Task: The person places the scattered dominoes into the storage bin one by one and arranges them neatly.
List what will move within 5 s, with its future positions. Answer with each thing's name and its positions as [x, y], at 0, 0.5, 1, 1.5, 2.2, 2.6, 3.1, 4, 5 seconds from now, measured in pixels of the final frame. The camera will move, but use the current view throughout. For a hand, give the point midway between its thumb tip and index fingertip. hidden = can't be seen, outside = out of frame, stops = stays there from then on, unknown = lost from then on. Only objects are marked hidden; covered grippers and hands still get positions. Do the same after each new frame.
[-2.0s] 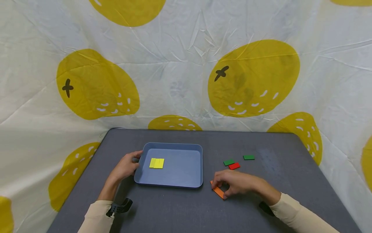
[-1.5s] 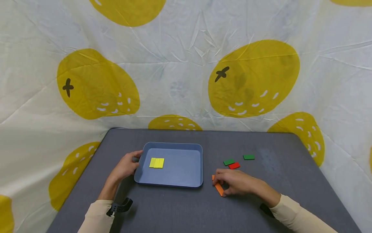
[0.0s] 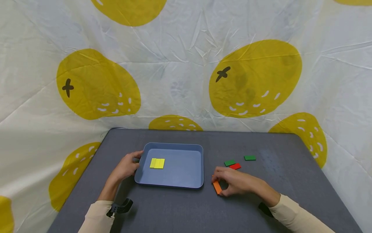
orange domino: [217, 188] [214, 181] [207, 172] [194, 164] [179, 158] [174, 157] [171, 161] [166, 163] [166, 163]
right hand: [220, 190] [216, 183] [209, 174] [196, 166] [181, 160] [177, 158] [173, 164] [170, 166] [169, 165]

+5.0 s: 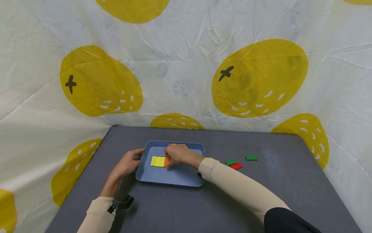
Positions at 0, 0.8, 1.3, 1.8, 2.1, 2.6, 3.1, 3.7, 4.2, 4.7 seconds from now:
right hand: [170, 164] [180, 159] [192, 159] [207, 164] [215, 169] [223, 178] stops

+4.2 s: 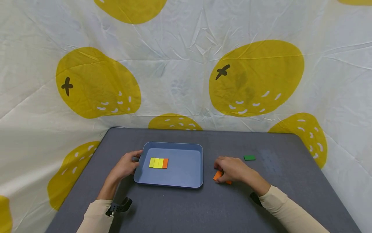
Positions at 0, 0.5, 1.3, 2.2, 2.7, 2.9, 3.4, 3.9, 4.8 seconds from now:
orange domino: [218, 175] [218, 174] [217, 171] [213, 163] [205, 159] [201, 157] [190, 157] [179, 156] [174, 159]
right hand: [220, 177] [222, 176] [221, 174] [216, 166] [208, 161] [204, 160] [192, 159] [182, 158] [176, 162]

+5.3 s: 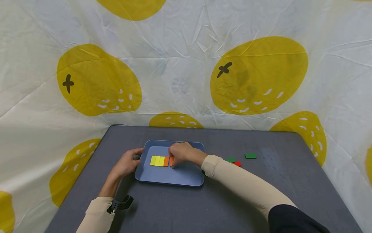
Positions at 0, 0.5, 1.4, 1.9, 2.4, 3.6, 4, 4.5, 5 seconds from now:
right hand: [175, 163] [175, 163] [174, 160] [183, 166] [192, 163] [220, 165] [228, 170] [236, 175] [237, 179]

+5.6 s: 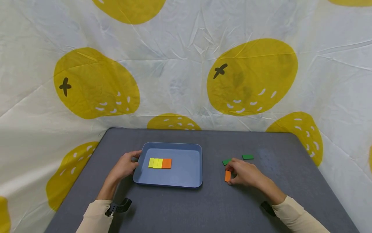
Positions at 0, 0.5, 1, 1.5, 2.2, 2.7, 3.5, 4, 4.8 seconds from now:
orange domino: [228, 176] [228, 176] [227, 175] [222, 172] [215, 167] [210, 165] [198, 160] [189, 158] [178, 160]
right hand: [231, 179] [231, 179] [230, 178] [226, 174] [219, 169] [213, 167] [201, 162] [192, 161] [181, 163]

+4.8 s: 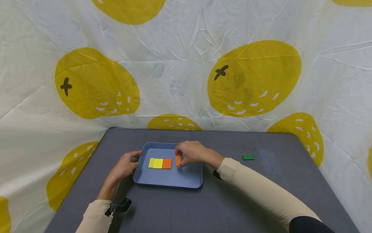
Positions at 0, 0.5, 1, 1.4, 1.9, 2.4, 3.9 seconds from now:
right hand: [181, 163] [179, 165] [178, 166] [177, 166] [176, 164] [180, 160] [210, 157]

